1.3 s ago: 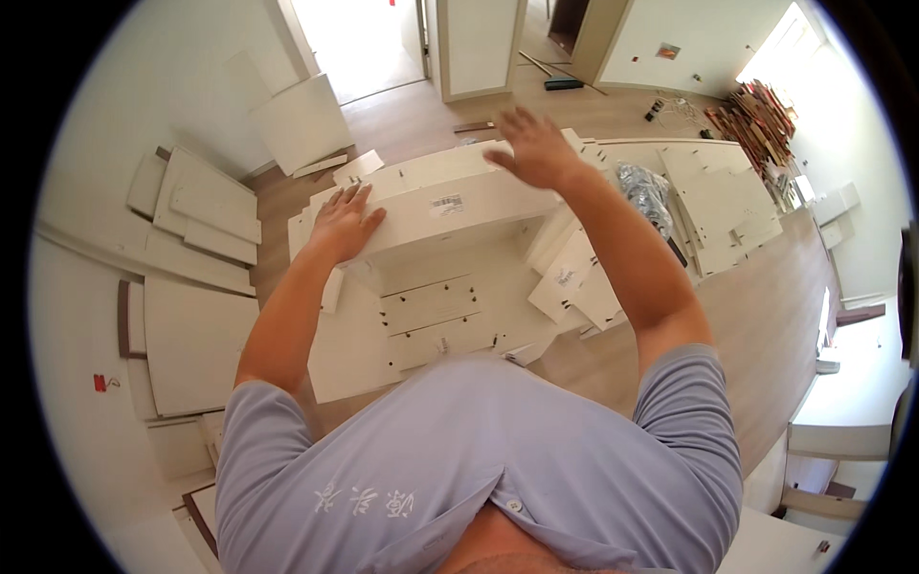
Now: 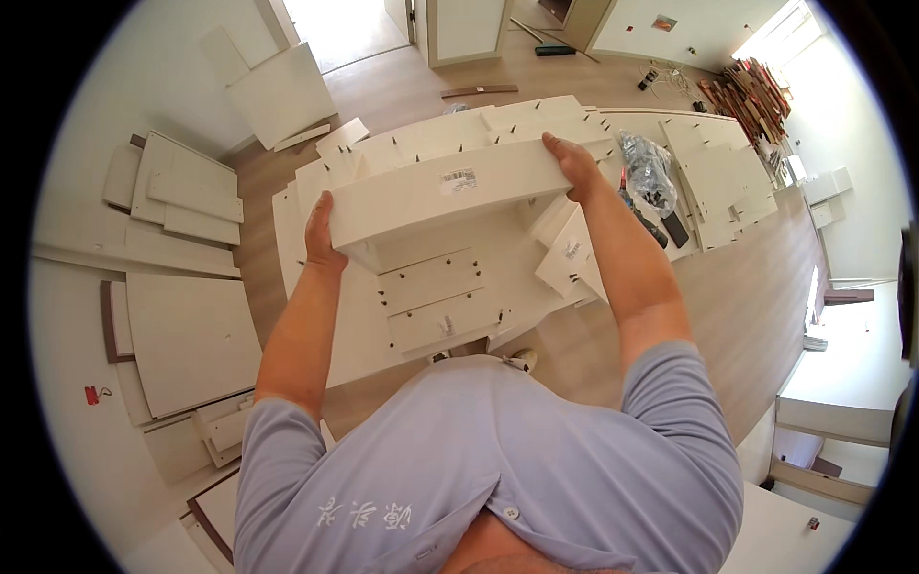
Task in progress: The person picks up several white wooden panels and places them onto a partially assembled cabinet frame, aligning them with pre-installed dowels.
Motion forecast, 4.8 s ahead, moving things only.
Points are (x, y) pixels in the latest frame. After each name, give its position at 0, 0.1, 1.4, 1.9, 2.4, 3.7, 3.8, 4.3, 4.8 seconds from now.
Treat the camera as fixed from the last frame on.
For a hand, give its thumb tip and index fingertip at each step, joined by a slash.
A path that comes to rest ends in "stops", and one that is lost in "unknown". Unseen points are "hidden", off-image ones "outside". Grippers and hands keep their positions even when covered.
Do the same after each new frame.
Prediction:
white cabinet frame box: (448, 198) (446, 199) (471, 269) (460, 226) (463, 227) (438, 201) stops
long white panel with dowels: (342, 172) (342, 172) (342, 172) (342, 172) (342, 172) (320, 223) (321, 227) (246, 352) (296, 446)
left hand: (328, 193)/(344, 187) (325, 193)/(340, 188) (411, 321)/(375, 279) (379, 287)/(371, 272) (375, 247)/(382, 237) (308, 276)/(309, 281) (301, 280)/(304, 282) (248, 427)/(250, 425) (308, 513)/(311, 513)
right hand: (544, 134)/(537, 146) (545, 133)/(540, 148) (621, 233)/(618, 235) (602, 177)/(599, 183) (609, 179)/(604, 183) (583, 159)/(570, 165) (588, 198)/(575, 199) (507, 325)/(506, 310) (513, 317)/(510, 309)

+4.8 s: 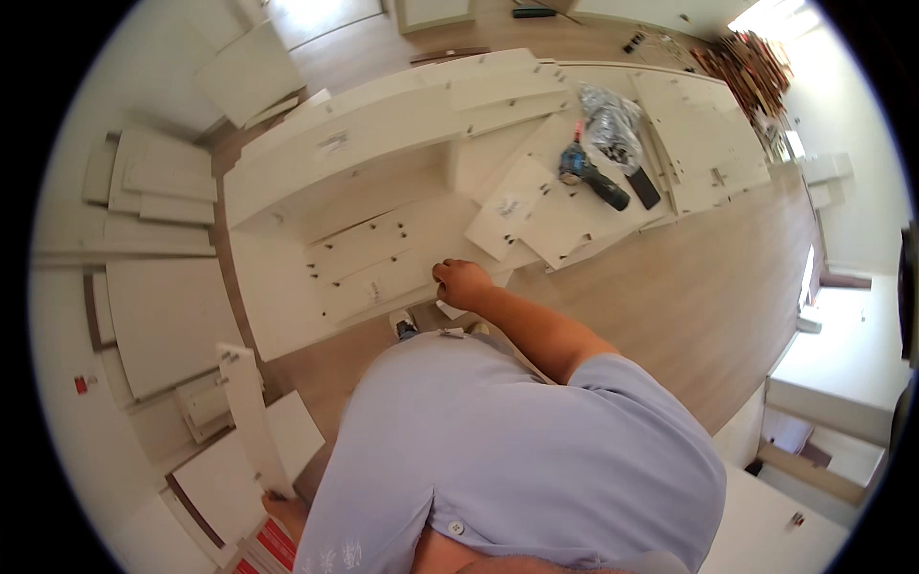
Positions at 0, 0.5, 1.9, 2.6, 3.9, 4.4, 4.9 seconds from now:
long white panel with dowels: (251, 420) (318, 412) (276, 373) (307, 315) stops
small white panel with label: (376, 288) (376, 288) (390, 280) (422, 277) (557, 207) (583, 221) (546, 205)
short white panel with dowels: (359, 248) (359, 248) (376, 242) (409, 230) (409, 230) (418, 224) (416, 226)
left hand: (268, 487)/(271, 487) (295, 473)/(298, 467) (224, 422)/(222, 403) (246, 334)/(247, 322) (370, 278)/(359, 244) (404, 257)/(398, 205) (404, 259)/(399, 223)
right hand: (447, 283)/(445, 276) (603, 175)/(606, 169) (427, 294)/(413, 249) (454, 299)/(446, 250) (551, 243)/(583, 227) (586, 260)/(600, 236) (551, 239)/(567, 221)

